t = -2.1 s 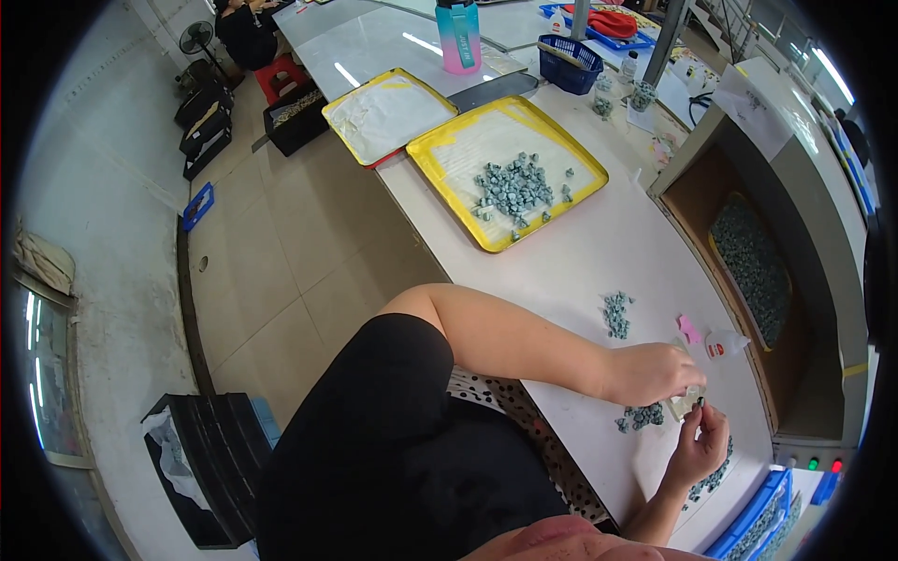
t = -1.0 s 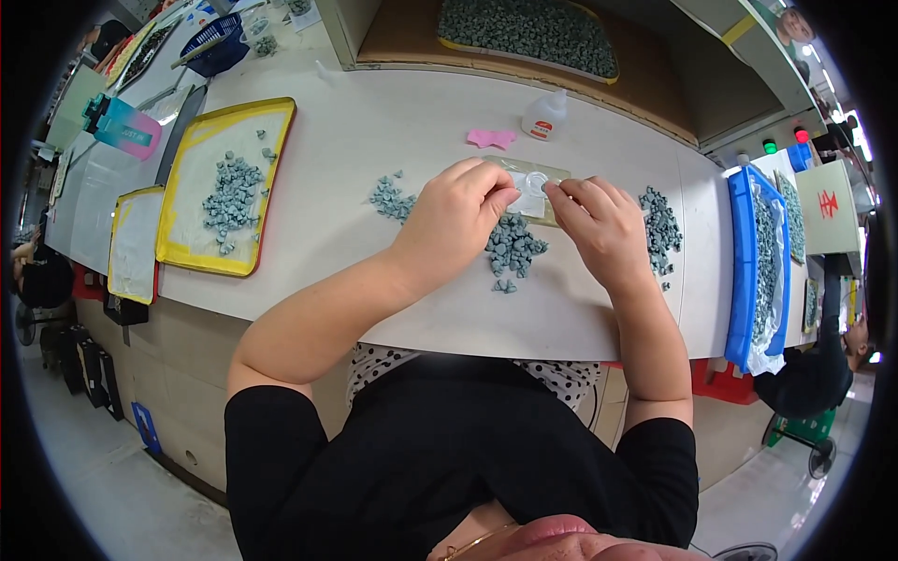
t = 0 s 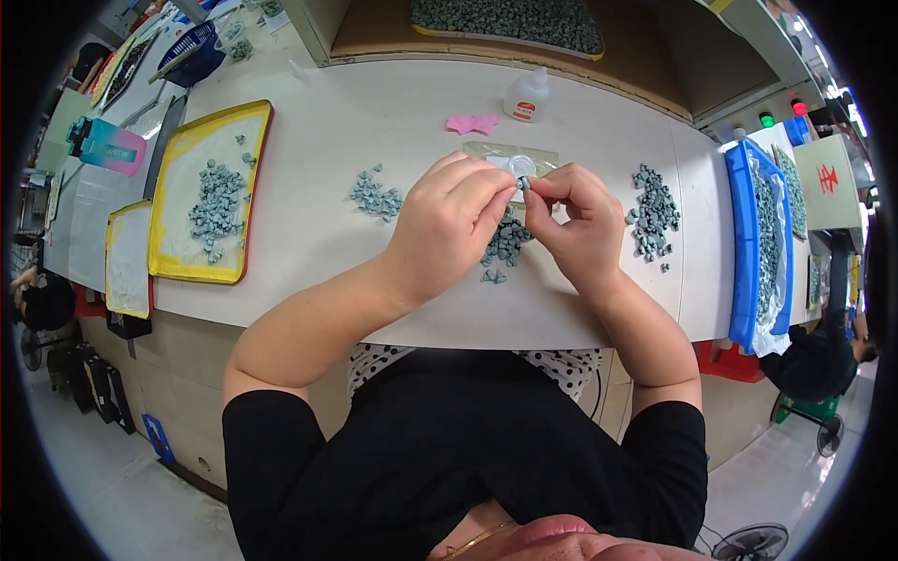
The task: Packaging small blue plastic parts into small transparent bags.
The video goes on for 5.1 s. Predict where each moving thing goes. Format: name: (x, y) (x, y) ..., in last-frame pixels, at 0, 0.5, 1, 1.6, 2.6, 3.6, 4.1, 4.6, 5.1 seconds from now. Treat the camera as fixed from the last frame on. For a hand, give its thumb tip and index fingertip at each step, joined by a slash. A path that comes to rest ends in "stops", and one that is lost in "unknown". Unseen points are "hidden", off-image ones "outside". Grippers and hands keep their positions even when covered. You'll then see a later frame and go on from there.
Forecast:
small blue plastic shell part: (525, 182) (532, 207) hidden hidden hidden hidden hidden hidden hidden
small blue plastic shell part: hidden hidden hidden hidden hidden (526, 186) (545, 165) (529, 166) (531, 173)
left hand: (508, 190)/(508, 181) (516, 217)/(517, 208) (425, 185)/(426, 169) (354, 198)/(354, 182) (387, 217)/(395, 193) (508, 199)/(513, 177) (504, 183)/(515, 160) (504, 185)/(508, 170) (509, 183)/(506, 176)
right hand: (531, 196)/(533, 190) (562, 207)/(563, 191) (630, 223)/(627, 208) (596, 199)/(585, 185) (570, 181)/(560, 164) (530, 196)/(531, 178) (561, 179)/(555, 163) (548, 187)/(537, 167) (536, 180)/(533, 178)

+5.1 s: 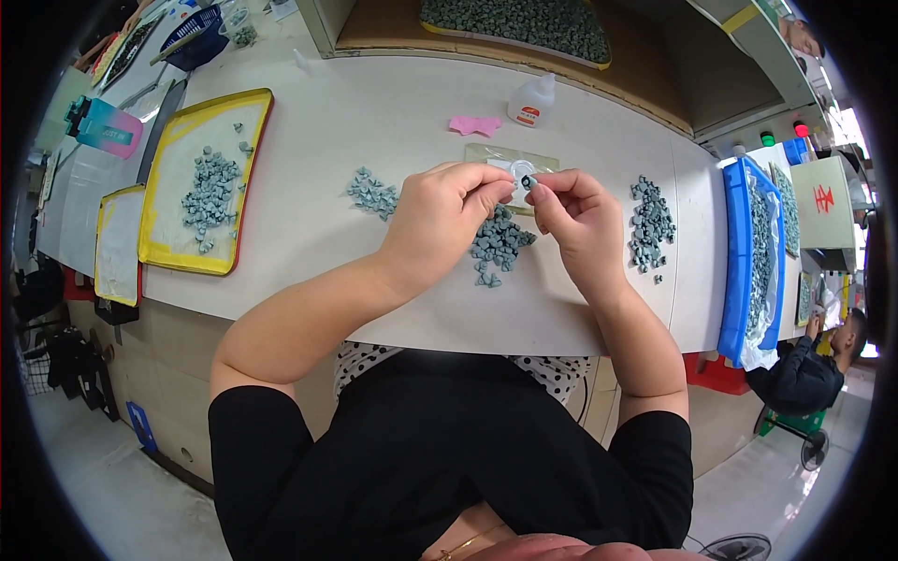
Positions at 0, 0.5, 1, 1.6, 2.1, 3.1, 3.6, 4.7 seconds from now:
small blue plastic shell part: hidden hidden hidden hidden hidden (517, 195) (515, 203) (529, 172)
left hand: (506, 191)/(503, 184) (512, 195)/(509, 187) (514, 199)/(522, 190) (514, 230)/(511, 223) (424, 204)/(420, 190) (500, 206)/(508, 189) (502, 207)/(515, 190) (490, 187)/(488, 175)
right hand: (533, 189)/(530, 187) (533, 196)/(536, 189) (537, 205)/(545, 199) (634, 178)/(638, 168) (627, 183)/(625, 170) (526, 203)/(526, 189) (528, 209)/(527, 199) (534, 183)/(537, 172)

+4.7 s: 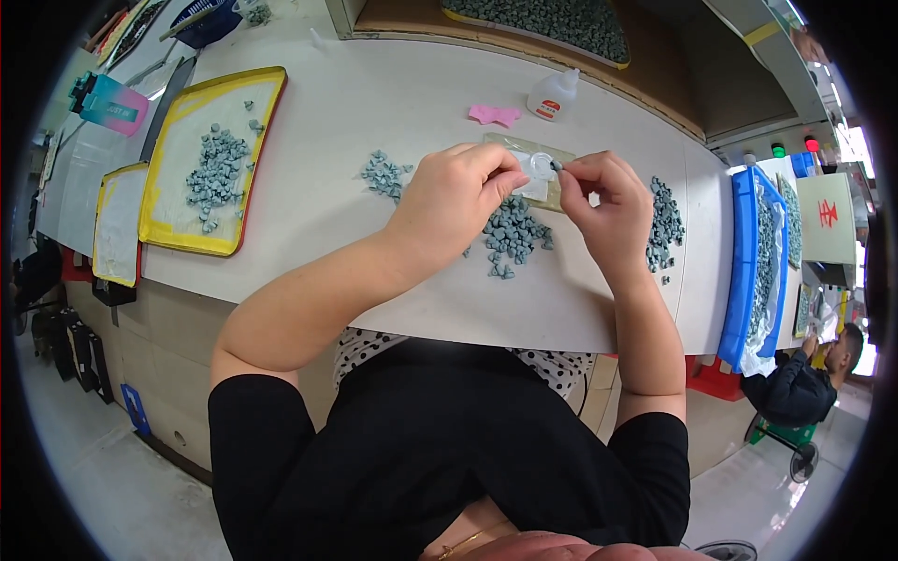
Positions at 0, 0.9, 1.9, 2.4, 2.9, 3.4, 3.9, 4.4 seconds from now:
small blue plastic shell part: hidden hidden hidden hidden (660, 189) (638, 200) (604, 217) (604, 216)
left hand: (517, 177)/(515, 166) (539, 185)/(536, 178) (530, 224)/(525, 217) (421, 175)/(429, 167) (471, 168)/(481, 158) (582, 219)/(583, 202) (592, 225)/(595, 209) (591, 219)/(598, 204)
right hand: (560, 177)/(564, 166) (559, 187)/(558, 190) (626, 172)/(628, 159) (638, 191)/(632, 177) (661, 196)/(655, 179) (630, 230)/(631, 213) (616, 232)/(624, 213) (612, 229)/(616, 215)

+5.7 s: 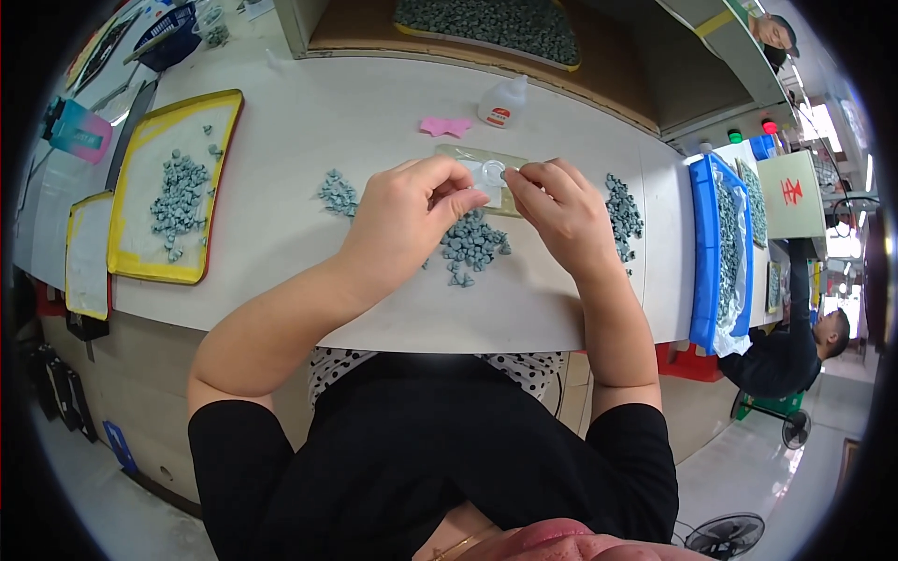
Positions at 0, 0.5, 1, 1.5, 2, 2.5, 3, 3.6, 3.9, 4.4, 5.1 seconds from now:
small blue plastic shell part: (504, 174) (483, 176) (501, 181) (489, 187) (500, 195) hidden hidden hidden hidden hidden hidden
small blue plastic insert: hidden hidden (478, 183) (483, 187) (494, 195) hidden hidden hidden hidden hidden hidden
left hand: (474, 197)/(467, 186) (454, 186)/(463, 175) (467, 188)/(469, 175) (472, 193)/(474, 182) (481, 204)/(482, 193) (477, 228)/(482, 215) (358, 188)/(366, 176) (365, 178)/(378, 168) (374, 172)/(379, 159) (388, 206)/(381, 201) (423, 240)/(420, 232)
right hand: (522, 194)/(511, 174) (511, 198)/(496, 177) (507, 189)/(506, 192) (494, 197)/(494, 196) (498, 209)/(507, 203) (579, 164)/(584, 157) (603, 181)/(601, 175) (562, 163)/(558, 157) (551, 160)/(545, 156) (558, 167)/(557, 160) (639, 189)/(637, 182)

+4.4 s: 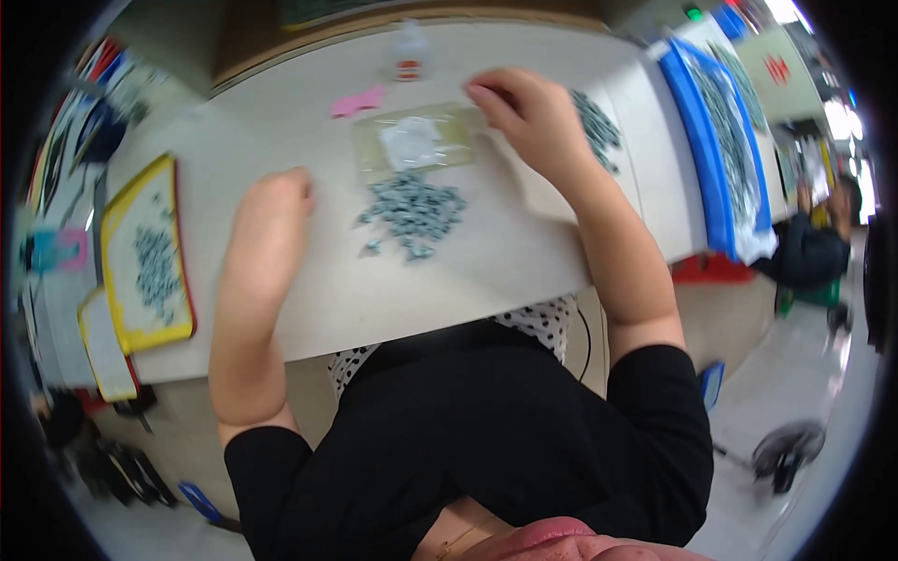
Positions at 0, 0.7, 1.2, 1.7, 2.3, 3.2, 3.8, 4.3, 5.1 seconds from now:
left hand: (304, 203)/(294, 200) (351, 223)/(344, 217) (400, 208)/(399, 198) (460, 187)/(446, 178) (424, 169)/(412, 158) (466, 170)/(455, 152) (494, 184)/(483, 162) (446, 166)/(441, 140) (486, 203)/(481, 180)
right hand: (473, 93)/(473, 86) (589, 89)/(586, 82) (630, 159)/(622, 155) (593, 216)/(586, 201) (538, 285)/(523, 268) (449, 453)/(422, 443) (439, 471)/(416, 461) (565, 378)/(575, 356) (595, 318)/(592, 302)

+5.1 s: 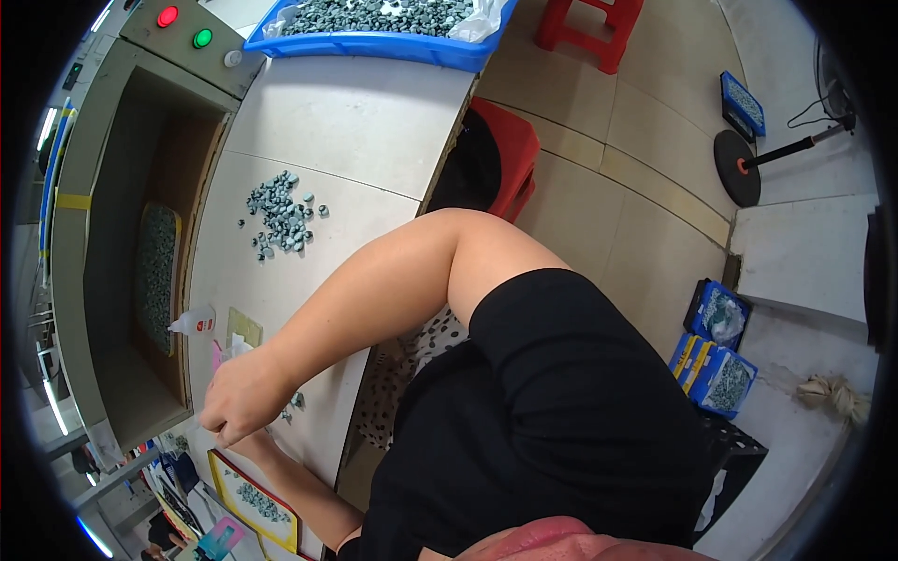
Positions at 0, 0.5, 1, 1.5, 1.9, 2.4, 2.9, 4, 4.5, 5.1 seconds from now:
left hand: (226, 390)/(219, 381) (223, 385)/(217, 376) (228, 381)/(223, 370) (222, 380)/(219, 368) (221, 381)/(219, 366) (227, 373)/(222, 369) (214, 380)/(209, 374) (191, 439)/(185, 431) stops
right hand: (237, 437)/(228, 433) (254, 441)/(250, 428) (256, 428)/(252, 417) (257, 422)/(253, 414) (256, 423)/(252, 414) (279, 431)/(272, 428) (263, 433)/(254, 428) (191, 427)/(184, 426) (189, 431)/(181, 435) (196, 430)/(188, 432)

